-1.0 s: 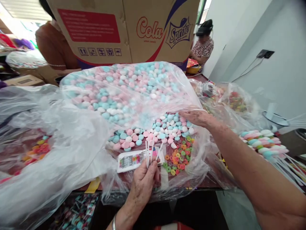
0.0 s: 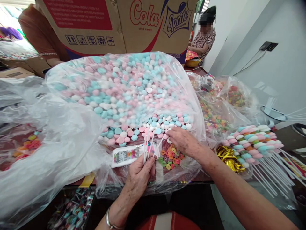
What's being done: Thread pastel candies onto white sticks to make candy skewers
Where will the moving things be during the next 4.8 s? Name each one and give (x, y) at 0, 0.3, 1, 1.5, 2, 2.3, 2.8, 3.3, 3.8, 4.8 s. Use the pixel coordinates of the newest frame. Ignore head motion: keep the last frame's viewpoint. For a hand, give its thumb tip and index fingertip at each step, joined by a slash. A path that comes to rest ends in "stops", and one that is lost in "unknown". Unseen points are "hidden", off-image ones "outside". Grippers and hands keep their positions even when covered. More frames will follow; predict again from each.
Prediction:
pink round candy: (169, 141) (163, 148) (163, 148) (163, 148) (163, 148) (163, 146) (164, 144) (164, 140) (164, 137) (164, 134)
right hand: (171, 138)/(168, 140) (170, 134)/(167, 135) (166, 147)/(161, 145) (168, 135)/(165, 136) (167, 139)/(165, 140) (165, 146)/(163, 147) (167, 140)/(166, 141) (167, 146)/(163, 146) (165, 137)/(163, 138) (165, 133)/(165, 128)

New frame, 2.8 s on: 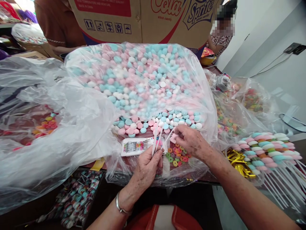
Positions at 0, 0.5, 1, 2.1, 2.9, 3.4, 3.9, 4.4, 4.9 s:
pink round candy: (174, 139) (174, 135) (174, 132) (177, 128) (174, 130) (169, 133) (163, 142) stops
left hand: (161, 152)/(163, 158) (161, 151)/(162, 158) (160, 151)/(163, 151) (162, 151)/(165, 153) (162, 150)/(165, 152) (161, 150)/(164, 151) (161, 149)/(161, 158) stops
right hand: (176, 136)/(175, 136) (175, 141)/(170, 141) (174, 133)/(172, 133) (178, 127)/(176, 123) (174, 130)/(171, 125) (171, 134)/(166, 129) (177, 133)/(171, 126) (178, 140)/(177, 143) (177, 135)/(174, 135)

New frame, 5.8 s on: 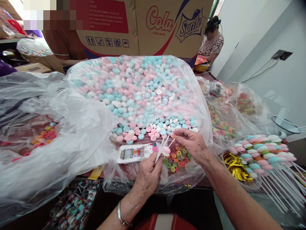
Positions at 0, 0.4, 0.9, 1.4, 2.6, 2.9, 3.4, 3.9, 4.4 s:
orange gummy ring: (174, 136) (172, 139) (165, 145) stops
pale pink and white candy: hidden hidden hidden (173, 134) hidden hidden (176, 134) (173, 135) (168, 137)
right hand: (174, 137)/(173, 134) (175, 141)/(172, 137) (178, 142)/(169, 137) (182, 133)/(177, 131) (171, 137)/(169, 137) (171, 139)/(166, 140) (176, 134)/(175, 132) (173, 135)/(171, 132) (171, 140)/(165, 134)

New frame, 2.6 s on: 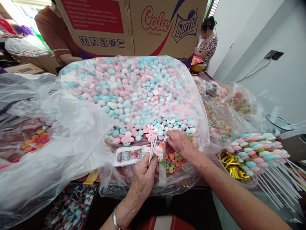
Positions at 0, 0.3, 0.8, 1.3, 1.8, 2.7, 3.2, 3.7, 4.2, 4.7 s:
pale pink and white candy: hidden hidden (174, 135) (171, 136) (165, 139) (162, 142) (162, 142) (161, 142) (160, 142) hidden
right hand: (169, 138)/(167, 139) (169, 141)/(164, 141) (174, 135)/(173, 133) (170, 136)/(168, 133) (168, 141)/(162, 135) (180, 139)/(179, 142) (179, 141)/(179, 144) (165, 154)/(166, 159) (165, 157)/(165, 159) (166, 136)/(165, 139)

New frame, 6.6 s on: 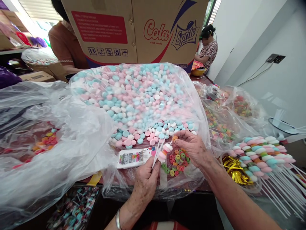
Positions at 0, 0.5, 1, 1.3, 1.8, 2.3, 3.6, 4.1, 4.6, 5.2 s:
bunch of white sticks: (157, 154) (157, 153) (153, 153) (146, 153) (145, 151) (143, 151) (153, 151) (153, 151) (152, 150) (150, 149)
single white skewer stick: (165, 152) (164, 152) (161, 152) (156, 149) (155, 148) (153, 148) (162, 149) (160, 151) (162, 150) (163, 148)
pink round candy: (162, 157) (161, 157) (159, 156) (153, 154) (153, 153) (151, 153) (159, 155) (158, 155) (159, 155) (161, 153)
orange gummy ring: (164, 152) (164, 152) (161, 152) (156, 149) (155, 148) (153, 148) (161, 150) (160, 151) (162, 151) hidden
pale pink and white candy: (168, 148) (166, 147) (163, 148) (157, 144) (157, 143) (155, 143) (163, 146) (162, 148) (163, 147) (163, 146)
light orange gummy ring: (175, 138) (169, 142) (165, 144) (159, 139) (158, 138) (156, 138) (165, 141) (163, 145) (164, 144) hidden
left hand: (159, 162)/(160, 171) (159, 161)/(160, 170) (158, 160)/(158, 170) (155, 158)/(155, 170) (153, 158)/(154, 169) (152, 157)/(153, 166) (157, 159)/(158, 166) (157, 159)/(158, 164) (158, 159)/(156, 170) (164, 159)/(156, 164)
right hand: (175, 140)/(177, 136) (174, 145)/(168, 141) (173, 146)/(165, 142) (168, 132)/(162, 131) (168, 130)/(164, 129) (163, 138)/(159, 137) (169, 137)/(164, 132) (166, 144)/(160, 138) (167, 145)/(161, 135) (167, 151)/(162, 139)

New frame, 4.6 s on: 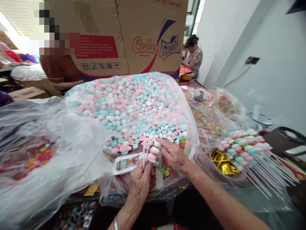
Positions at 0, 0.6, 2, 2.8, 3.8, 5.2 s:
bunch of white sticks: (145, 154) (143, 154) hidden (145, 156) hidden (147, 162)
single white skewer stick: (154, 153) (154, 151) (250, 136) hidden hidden hidden
left hand: (151, 162)/(150, 174) (156, 161)/(150, 167) unknown
right hand: (158, 148)/(152, 139) (158, 153)/(152, 143) (248, 133)/(241, 128) (178, 142)/(172, 142) (170, 147)/(167, 148) (166, 144)/(166, 145)

